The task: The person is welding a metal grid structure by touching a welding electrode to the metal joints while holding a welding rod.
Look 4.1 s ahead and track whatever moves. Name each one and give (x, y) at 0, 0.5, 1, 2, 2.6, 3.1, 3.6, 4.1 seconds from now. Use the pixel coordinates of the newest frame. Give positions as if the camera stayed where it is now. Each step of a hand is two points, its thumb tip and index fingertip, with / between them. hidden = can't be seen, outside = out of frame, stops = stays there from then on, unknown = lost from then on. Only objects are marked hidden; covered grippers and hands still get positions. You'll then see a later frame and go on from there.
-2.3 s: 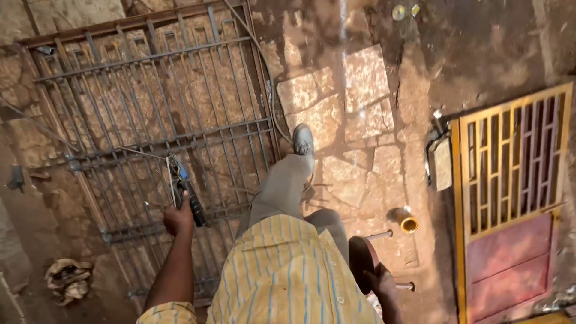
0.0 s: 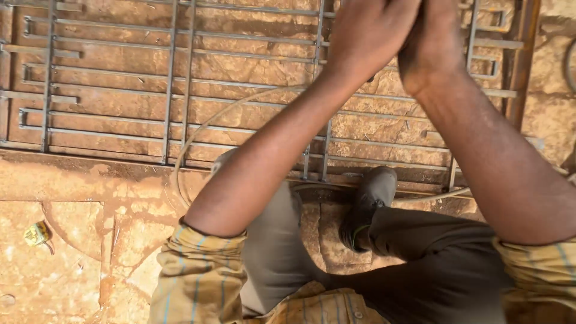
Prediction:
black welding electrode holder: hidden (479, 63) (441, 50) (365, 47) (361, 40) (361, 39) (361, 42) (361, 37)
long pale welding rod: hidden hidden (191, 47) (263, 75) (264, 81) (263, 75) (266, 71) (262, 70)
right hand: outside (468, 27)/(480, 26) (489, 18)/(436, 26) (363, 31)/(361, 39) (356, 29)/(355, 30) (351, 28)/(355, 28) (353, 30)/(356, 33) (354, 25)/(356, 29)

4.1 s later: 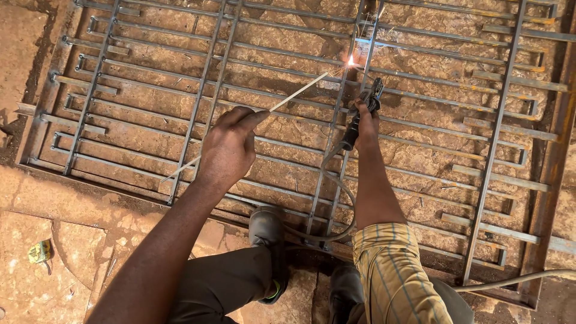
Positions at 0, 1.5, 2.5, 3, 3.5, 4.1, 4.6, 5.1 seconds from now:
black welding electrode holder: (364, 113) (378, 114) (380, 110) (380, 113) (382, 112) (383, 109) (363, 126) (361, 125)
left hand: (248, 131)/(264, 113) (241, 128)/(259, 109) (247, 132)/(263, 112) (247, 134)/(263, 114) (247, 134)/(264, 114) (245, 131)/(259, 115) (238, 123)/(253, 109) (237, 125)/(251, 108)
right hand: (358, 103)/(361, 106) (379, 101)/(379, 103) (379, 98)/(378, 102) (376, 100)/(378, 104) (378, 101)/(379, 105) (377, 100)/(382, 99) (364, 113)/(363, 116) (359, 114)/(358, 114)

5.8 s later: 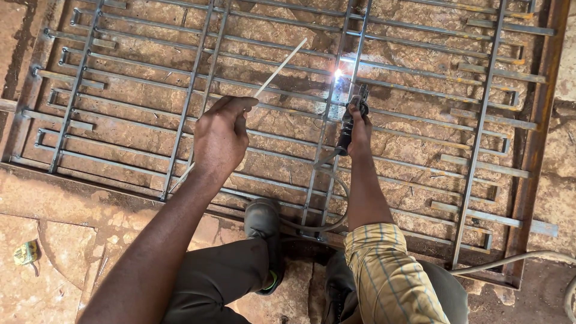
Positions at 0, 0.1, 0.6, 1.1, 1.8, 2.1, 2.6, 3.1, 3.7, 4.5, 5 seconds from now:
black welding electrode holder: (354, 119) (353, 118) (355, 117) (353, 118) (359, 117) (366, 114) (386, 112) (443, 120) (401, 127) (400, 137) (386, 138)
long pale welding rod: (239, 112) (240, 114) (240, 115) (241, 117) (242, 116) (247, 102) (249, 93) (262, 83) (260, 116) (230, 115) (226, 108)
left hand: (238, 115)/(252, 101) (239, 115)/(253, 102) (242, 114)/(253, 103) (242, 114)/(253, 104) (245, 114)/(259, 106) (251, 95)/(260, 88) (260, 80)/(263, 75) (281, 75)/(277, 68) (274, 111)/(281, 99) (237, 109)/(237, 101) (246, 103)/(246, 92)
right hand: (350, 108)/(350, 112) (351, 107)/(351, 112) (353, 107)/(353, 113) (351, 107)/(352, 112) (358, 105)/(358, 105) (370, 100)/(367, 104) (407, 100)/(387, 99) (497, 126)/(467, 113) (438, 122)/(406, 112) (438, 126)/(399, 121) (408, 122)/(384, 121)

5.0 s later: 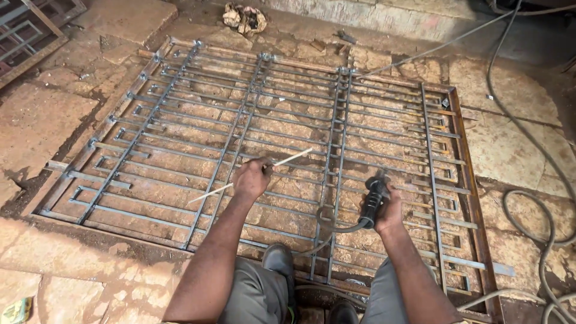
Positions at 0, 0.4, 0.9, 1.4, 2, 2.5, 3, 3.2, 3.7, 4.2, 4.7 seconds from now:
black welding electrode holder: (374, 199) (338, 203) (351, 200) (342, 198) (340, 197) (340, 199) (339, 200) (338, 200) (341, 200) (302, 205) (283, 210)
long pale welding rod: (252, 175) (249, 179) (254, 178) (257, 174) (262, 176) (258, 178) (262, 183) (264, 184) (262, 184) (281, 172) (262, 167)
left hand: (269, 171)/(269, 163) (261, 176)/(266, 167) (259, 175)/(266, 166) (265, 176)/(278, 164) (266, 177)/(277, 169) (264, 180)/(275, 171) (270, 184)/(281, 175) (271, 184)/(282, 175) (266, 185)/(278, 176) (286, 172)/(296, 160) (274, 168)/(284, 157)
right hand: (389, 185)/(370, 187) (342, 186)/(335, 192) (354, 187)/(351, 192) (340, 189)/(341, 193) (338, 189)/(337, 193) (338, 190)/(339, 194) (336, 191)/(337, 195) (337, 192)/(338, 196) (337, 192)/(339, 195) (316, 192)/(307, 189) (267, 234)/(283, 217)

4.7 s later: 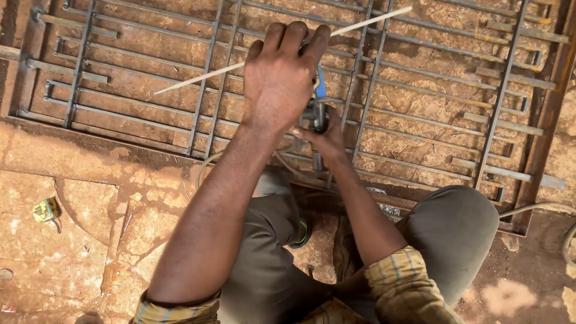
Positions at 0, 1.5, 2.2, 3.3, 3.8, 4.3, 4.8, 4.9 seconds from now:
black welding electrode holder: (318, 108) (362, 146) (366, 146) (373, 150) (393, 159) (404, 164) (391, 158) (391, 157)
long pale welding rod: (284, 51) (273, 82) (276, 84) (317, 64) (330, 76) (329, 82) (317, 83) (315, 81)
left hand: (303, 51)/(320, 30) (293, 88)/(318, 80) (299, 92)/(324, 83) (353, 59)/(351, 61) (366, 78)/(367, 68) (353, 89)/(356, 83) (359, 89)/(354, 86) (357, 91)/(351, 86)
right hand: (297, 131)/(318, 107) (359, 139)/(359, 138) (362, 140)/(361, 142) (376, 139)/(368, 138) (396, 147)/(393, 147) (409, 156)/(406, 156) (394, 148)/(394, 150) (393, 148)/(393, 151)

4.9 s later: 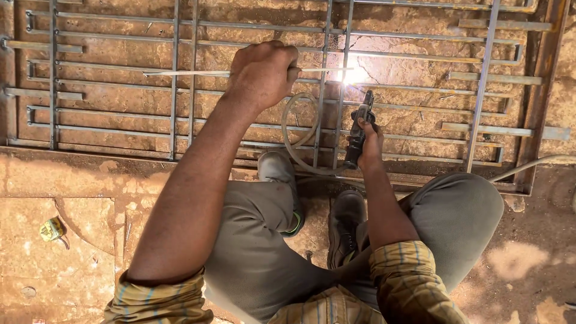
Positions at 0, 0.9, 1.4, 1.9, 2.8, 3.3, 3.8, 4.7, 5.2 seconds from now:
black welding electrode holder: (360, 129) (357, 125) (356, 128) (357, 126) (340, 139) (340, 139) (338, 140) (339, 138) (351, 137)
long pale welding rod: (248, 72) (246, 71) (246, 73) (246, 84) (239, 82) (235, 88) (237, 84) (253, 77) (260, 79)
left hand: (295, 74)/(289, 70) (292, 75)/(285, 72) (290, 77)/(284, 75) (283, 83)/(281, 81) (267, 84)/(274, 80) (261, 92)/(271, 88) (262, 90)/(278, 85) (276, 90)/(289, 87) (272, 88)/(287, 84)
right hand: (359, 120)/(361, 121) (356, 118)/(359, 118) (356, 119)/(358, 120) (356, 119)/(359, 118) (337, 133)/(343, 130) (337, 135)/(342, 130) (333, 135)/(342, 131) (334, 136)/(342, 128) (348, 132)/(358, 132)

